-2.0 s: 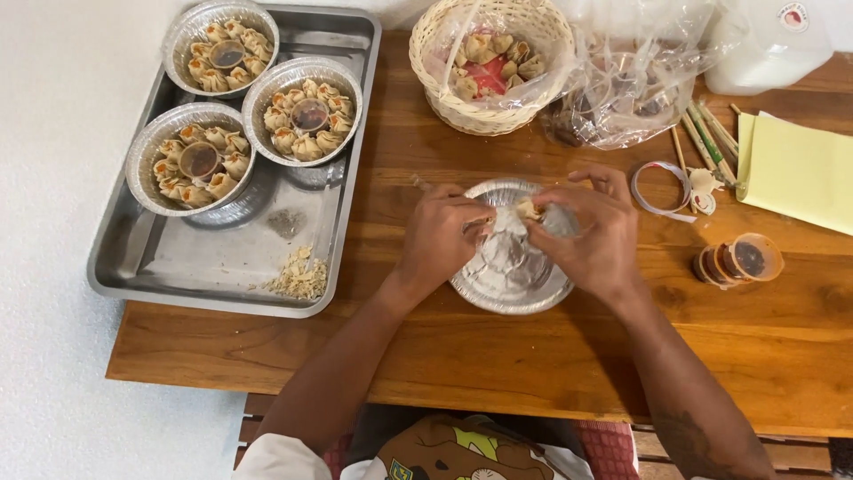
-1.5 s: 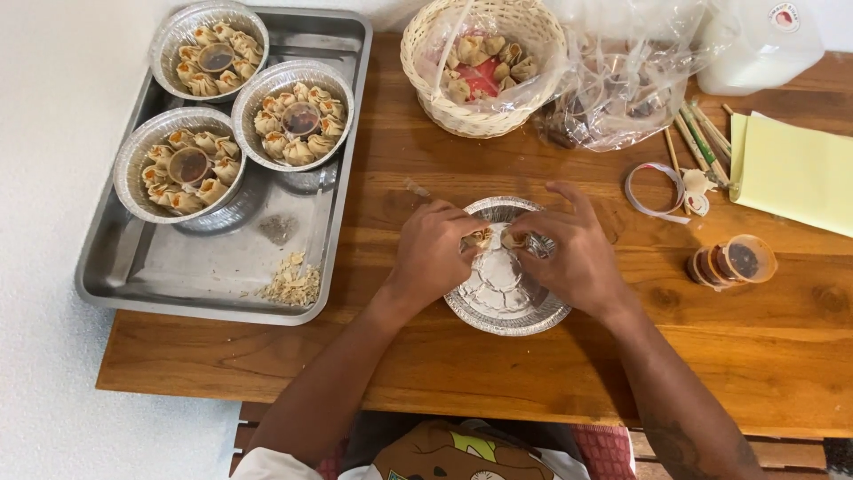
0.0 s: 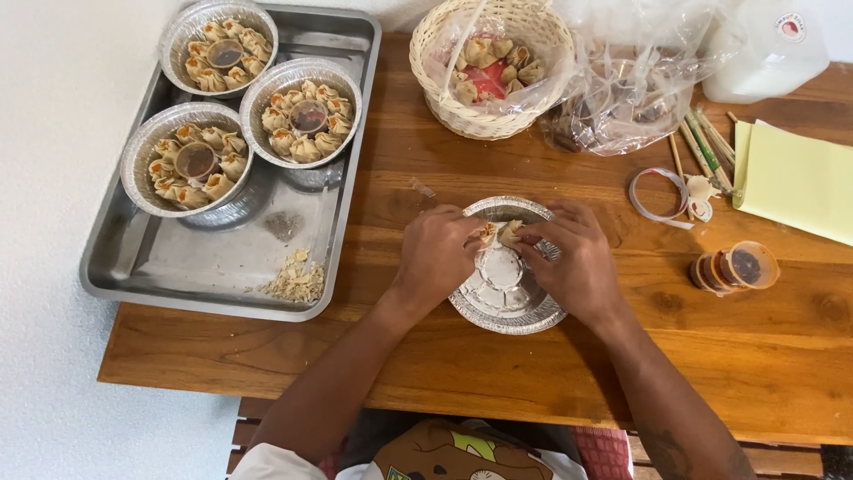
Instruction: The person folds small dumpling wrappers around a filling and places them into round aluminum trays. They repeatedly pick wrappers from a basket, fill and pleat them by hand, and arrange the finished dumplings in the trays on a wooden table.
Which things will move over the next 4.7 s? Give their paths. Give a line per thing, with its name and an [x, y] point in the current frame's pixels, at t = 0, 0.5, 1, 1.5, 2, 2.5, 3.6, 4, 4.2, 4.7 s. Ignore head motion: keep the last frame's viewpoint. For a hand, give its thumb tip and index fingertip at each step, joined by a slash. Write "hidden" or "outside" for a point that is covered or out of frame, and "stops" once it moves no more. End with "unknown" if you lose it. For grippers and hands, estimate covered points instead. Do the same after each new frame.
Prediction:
round aluminum foil tray: [508, 265] [508, 265] [508, 265] [508, 265] [514, 258] [513, 259] [512, 256] [512, 250] [515, 248] [520, 244]
dumpling with orange filling: [509, 233] [521, 230] [517, 225] [521, 225] [524, 221] [517, 212] stops
left hand: [478, 247]/[487, 231] [479, 250]/[479, 238] [481, 239]/[477, 222] [471, 222]/[488, 207] [499, 231]/[491, 219] [496, 232]/[522, 204] [508, 233]/[511, 178] [516, 248]/[509, 183] [506, 236]/[486, 168] [520, 262]/[515, 188]
right hand: [523, 249]/[520, 236] [525, 249]/[521, 236] [523, 247]/[519, 236] [531, 233]/[524, 228] [521, 234]/[528, 240] [515, 241]/[532, 202] [520, 234]/[533, 189] [506, 244]/[524, 194] [512, 240]/[514, 191] [501, 263]/[513, 199]

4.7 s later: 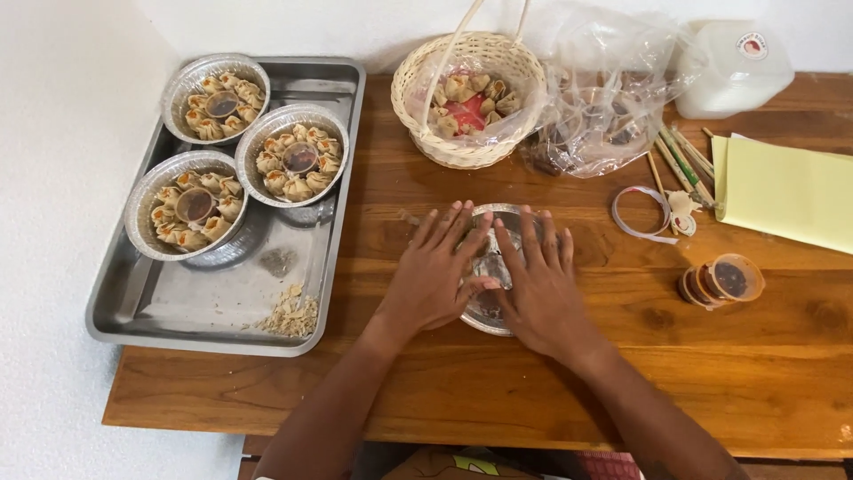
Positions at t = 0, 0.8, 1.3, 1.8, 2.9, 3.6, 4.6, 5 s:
dumpling with orange filling: hidden hidden hidden hidden hidden [485, 97] [504, 261] [507, 257]
left hand: [503, 287]/[495, 216] [502, 291]/[487, 214] [423, 221]/[436, 199] [464, 258]/[483, 243] [460, 252]/[478, 243] [459, 250]/[476, 246] [501, 267]/[496, 248] [503, 265]/[495, 246]
right hand: [488, 288]/[495, 226] [488, 272]/[517, 213] [572, 219]/[570, 214] [508, 257]/[508, 249] [460, 96]/[444, 68] [489, 117]/[500, 76] [507, 279]/[514, 246] [513, 272]/[520, 238]

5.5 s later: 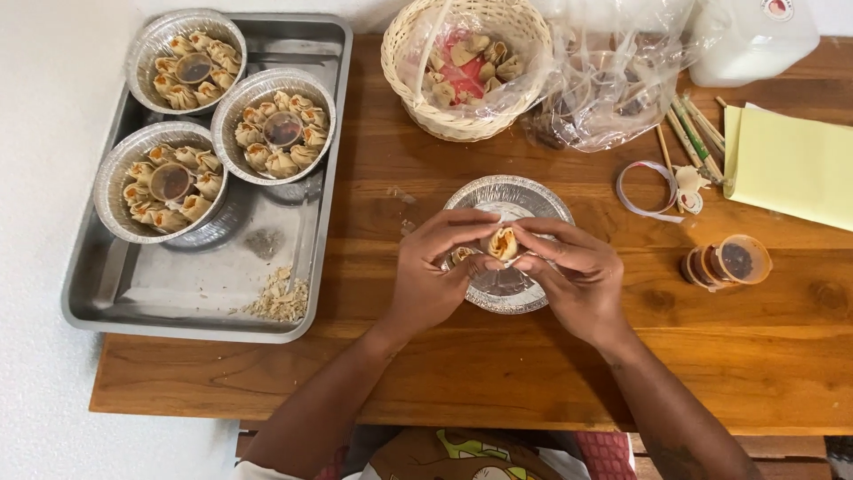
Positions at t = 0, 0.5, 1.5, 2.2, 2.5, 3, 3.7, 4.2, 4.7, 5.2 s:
dumpling with orange filling: [503, 244] [469, 207] [438, 191] [427, 180] [437, 196] [501, 240] [498, 243] [506, 248] [500, 245] [501, 242]
left hand: [502, 256]/[497, 228] [465, 224]/[453, 192] [438, 204]/[422, 178] [411, 196]/[396, 169] [443, 214]/[429, 181] [498, 256]/[488, 232] [494, 254]/[479, 237] [501, 260]/[489, 246] [489, 255]/[485, 220] [492, 253]/[484, 230]
right hand: [509, 260]/[512, 231] [489, 291]/[482, 273] [477, 280]/[483, 266] [262, 259]/[237, 271] [424, 218]/[422, 200] [505, 249]/[513, 224] [497, 255]/[504, 232] [505, 259]/[505, 229] [502, 257]/[502, 229] [508, 260]/[520, 228]

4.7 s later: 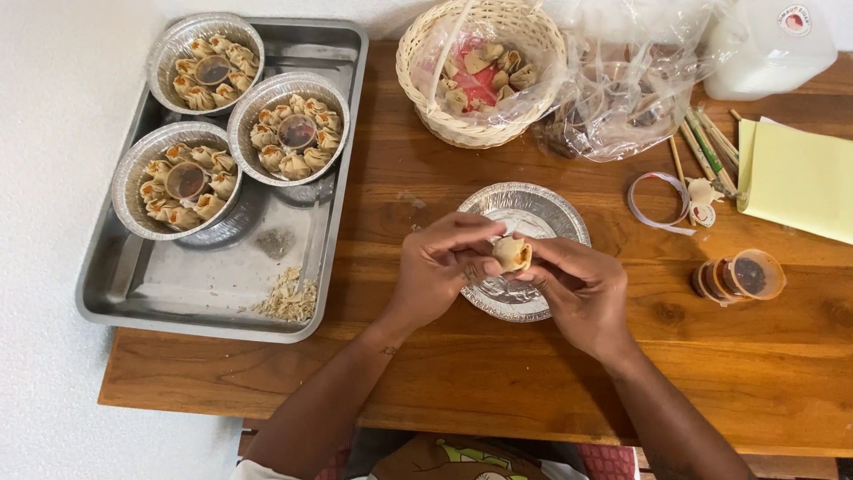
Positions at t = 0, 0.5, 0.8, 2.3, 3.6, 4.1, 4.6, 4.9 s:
dumpling with orange filling: [512, 253] [513, 251] [509, 252] [510, 252] [516, 269] [506, 273] [522, 256] [514, 258]
left hand: [501, 264]/[498, 228] [504, 261]/[496, 238] [507, 265]/[499, 237] [512, 265]/[511, 234] [504, 275]/[505, 249] [499, 276]/[496, 251] [511, 284]/[508, 230] [514, 276]/[508, 239]
right hand: [514, 265]/[515, 238] [519, 269]/[533, 238] [514, 265]/[518, 239] [510, 265]/[525, 231] [523, 279]/[525, 250] [502, 288]/[507, 262] [527, 265]/[533, 237] [517, 262]/[521, 238]

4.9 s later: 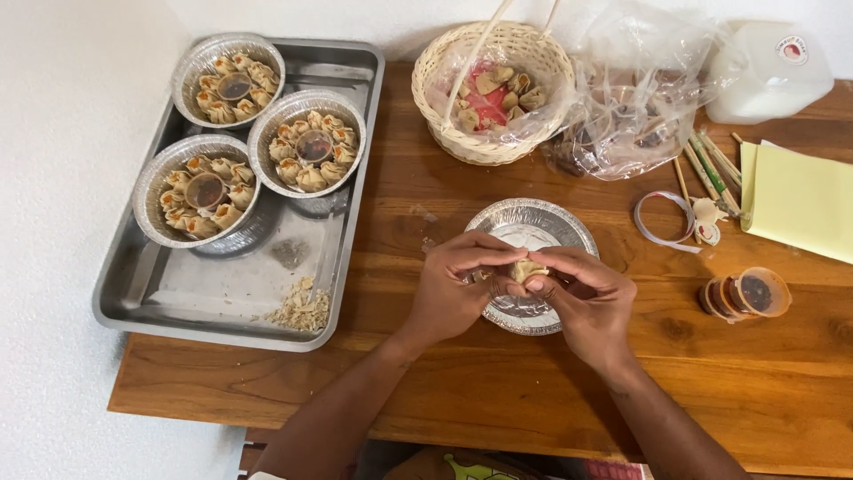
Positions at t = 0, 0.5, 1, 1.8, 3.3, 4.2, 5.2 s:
dumpling with orange filling: [528, 271] [536, 266] [544, 258] [539, 263] [533, 274] [530, 272] [529, 267]
left hand: [529, 288]/[523, 252] [522, 281]/[512, 239] [527, 270]/[526, 259] [522, 270]/[519, 270] [534, 300]/[528, 250] [525, 283]/[520, 246] [521, 272]/[521, 254]
right hand: [530, 275]/[534, 251] [537, 274]/[548, 247] [535, 269]/[557, 245] [534, 273]/[551, 253] [528, 286]/[538, 257] [530, 284]/[531, 258] [523, 283]/[535, 240]

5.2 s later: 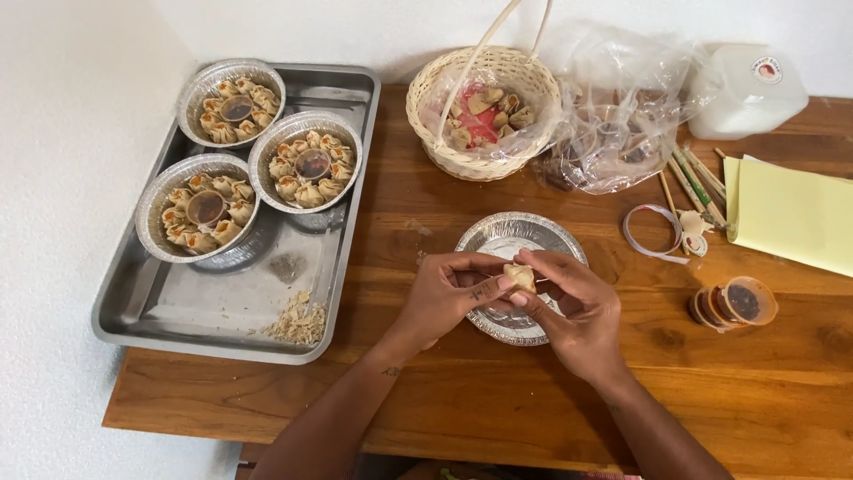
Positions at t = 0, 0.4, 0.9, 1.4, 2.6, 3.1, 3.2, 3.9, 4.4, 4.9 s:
left hand: [512, 282]/[512, 265] [515, 285]/[510, 260] [513, 289]/[510, 259] [511, 282]/[508, 257] [516, 294]/[512, 259] [521, 297]/[515, 263] [521, 297]/[516, 262] [517, 295]/[512, 258] [510, 290]/[504, 251] [516, 283]/[510, 251]
right hand: [514, 294]/[525, 252] [510, 296]/[527, 249] [511, 297]/[520, 262] [516, 288]/[526, 256] [524, 284]/[525, 261] [525, 283]/[527, 266] [523, 284]/[527, 268] [529, 282]/[530, 255] [549, 269]/[547, 254] [534, 275]/[534, 257]

